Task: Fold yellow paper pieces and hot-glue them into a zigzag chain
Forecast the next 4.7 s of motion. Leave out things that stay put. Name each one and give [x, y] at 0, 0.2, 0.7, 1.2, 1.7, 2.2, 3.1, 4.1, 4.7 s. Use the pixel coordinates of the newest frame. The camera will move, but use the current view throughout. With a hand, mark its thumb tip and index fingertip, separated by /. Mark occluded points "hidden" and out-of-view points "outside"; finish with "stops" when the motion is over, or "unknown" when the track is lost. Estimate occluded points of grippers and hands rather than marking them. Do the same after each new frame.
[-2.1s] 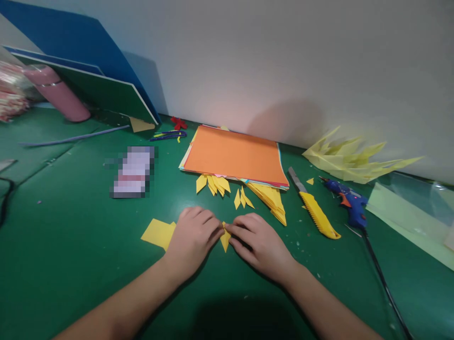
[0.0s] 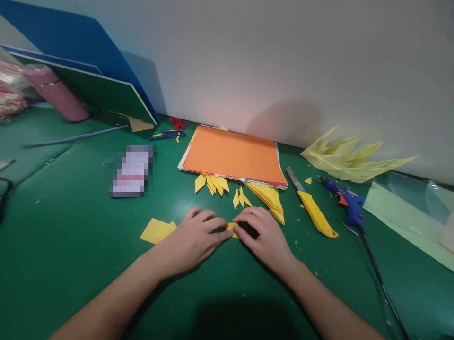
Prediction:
small folded yellow paper piece: [233, 230] [235, 233] [235, 235] [233, 234] [236, 238] [234, 240] [230, 229] stops
left hand: [221, 239]/[235, 236] [222, 241]/[234, 238] [221, 239]/[234, 237] [230, 233]/[223, 230] [231, 234]/[228, 238] [227, 230]/[227, 237] [224, 231]/[228, 230] [224, 235]/[229, 230] [224, 235]/[229, 229]
right hand: [234, 225]/[232, 224] [236, 223]/[235, 226] [235, 226]/[236, 231] [237, 224]/[236, 226] [233, 227]/[234, 233] [232, 228]/[233, 236] [234, 223]/[233, 228] stops

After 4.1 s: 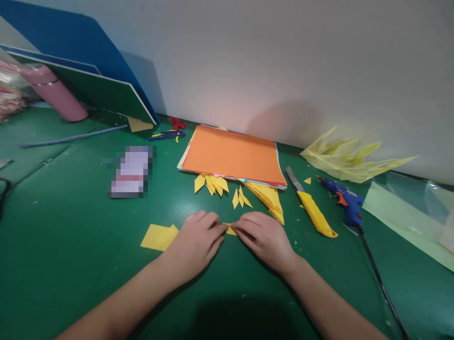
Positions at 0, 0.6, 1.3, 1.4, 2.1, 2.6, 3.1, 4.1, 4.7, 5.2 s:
left hand: [223, 235]/[229, 230] [223, 235]/[228, 230] [223, 236]/[225, 229] [223, 235]/[225, 230] [226, 233]/[220, 232] [225, 229]/[217, 234] [223, 231]/[219, 234] [221, 224]/[223, 228] stops
right hand: [235, 227]/[229, 230] [234, 227]/[231, 231] [234, 227]/[231, 232] [235, 227]/[232, 232] [226, 239]/[225, 232] [228, 232]/[225, 236] [231, 228]/[228, 235] stops

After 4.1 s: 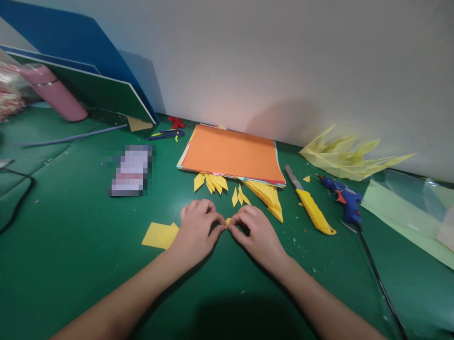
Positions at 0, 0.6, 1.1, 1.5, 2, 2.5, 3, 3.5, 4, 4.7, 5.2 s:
small folded yellow paper piece: [228, 223] [230, 223] [230, 227] [237, 225] [235, 228] [231, 231] [228, 229] [227, 229] [227, 228] [229, 230] [230, 232]
left hand: [220, 223]/[222, 226] [219, 223]/[221, 227] [221, 226]/[221, 227] [229, 225]/[229, 230] [232, 224]/[226, 231] [229, 220]/[226, 224] [232, 230]/[225, 231] [232, 228]/[223, 234] stops
right hand: [230, 223]/[231, 230] [233, 223]/[227, 220] [232, 226]/[230, 229] [234, 224]/[233, 229] [233, 228]/[239, 238] [235, 222]/[235, 231] [233, 224]/[232, 231] [234, 234]/[225, 234] [234, 234]/[224, 231] [232, 225]/[231, 233] [233, 229]/[233, 233]

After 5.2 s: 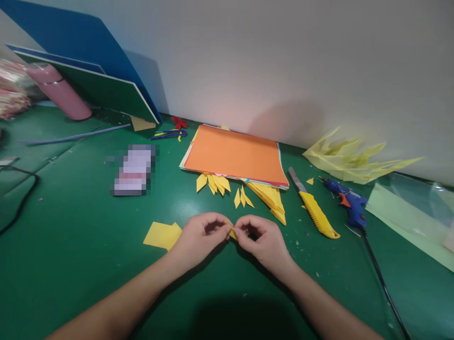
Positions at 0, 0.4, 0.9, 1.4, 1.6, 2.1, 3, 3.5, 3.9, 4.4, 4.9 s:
small folded yellow paper piece: [233, 233] [233, 233] [231, 233] [232, 234] [231, 232] [233, 236] [231, 221] [233, 226] stops
left hand: [231, 228]/[232, 231] [235, 226]/[230, 229] [231, 224]/[225, 230] [233, 222]/[227, 232] [233, 218]/[227, 229] [232, 229]/[229, 237] [229, 217]/[226, 222] [229, 227]/[229, 232] [230, 232]/[227, 234] [228, 235]/[229, 232] [225, 230]/[226, 226]

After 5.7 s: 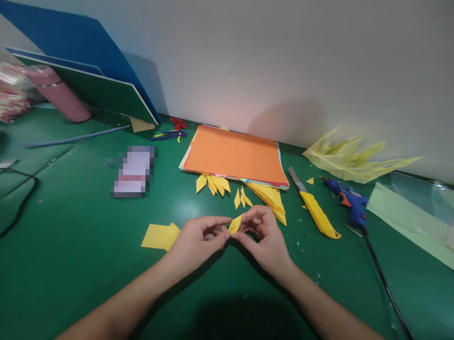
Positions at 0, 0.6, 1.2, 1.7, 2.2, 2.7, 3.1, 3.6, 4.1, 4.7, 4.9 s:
left hand: [230, 233]/[233, 226] [231, 237]/[225, 239] [226, 238]/[226, 240] [233, 236]/[234, 239] [229, 239]/[231, 243] [227, 237]/[230, 238] [227, 233]/[226, 237] [235, 234]/[231, 238] stops
right hand: [233, 232]/[246, 220] [230, 235]/[232, 236] [231, 238]/[235, 236] [234, 234]/[239, 235] [233, 237]/[239, 238] [236, 226]/[243, 232] [234, 227]/[239, 230] [235, 225]/[238, 229] [236, 224]/[236, 233] stops

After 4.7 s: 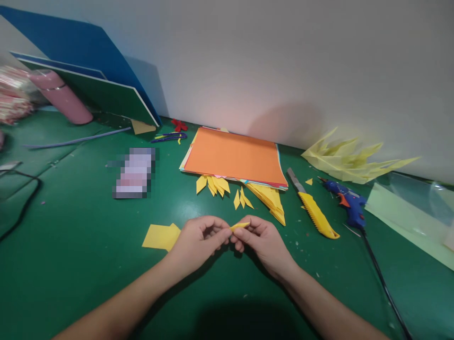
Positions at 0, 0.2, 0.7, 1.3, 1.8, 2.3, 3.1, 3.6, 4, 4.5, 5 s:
small folded yellow paper piece: [240, 226] [238, 227] [237, 225] [235, 230] [239, 229] [238, 228] [250, 202] stops
yellow paper square: [157, 237] [157, 237] [157, 237] [157, 237] [157, 237] [157, 237] [164, 235] [167, 235] [182, 226] [213, 225] [225, 226]
yellow paper square: [174, 233] [174, 233] [174, 233] [174, 233] [174, 233] [174, 233] [174, 233] [180, 236] [191, 240] [227, 290] [232, 282]
left hand: [233, 231]/[230, 237] [229, 231]/[231, 239] [232, 227]/[230, 237] [238, 231]/[234, 241] [225, 230]/[226, 239] [224, 231]/[231, 246] [194, 222]/[194, 224] [170, 236]/[172, 236] [185, 225]/[190, 224] [208, 210]/[210, 203] [219, 211]/[215, 212]
right hand: [232, 229]/[234, 233] [229, 230]/[233, 233] [243, 218]/[236, 233] [238, 225]/[239, 235] [229, 234]/[234, 235] [232, 231]/[233, 233] [259, 212]/[248, 200] [242, 236]/[221, 232] [234, 242]/[215, 244] [211, 287]/[202, 268] [226, 234]/[220, 233]

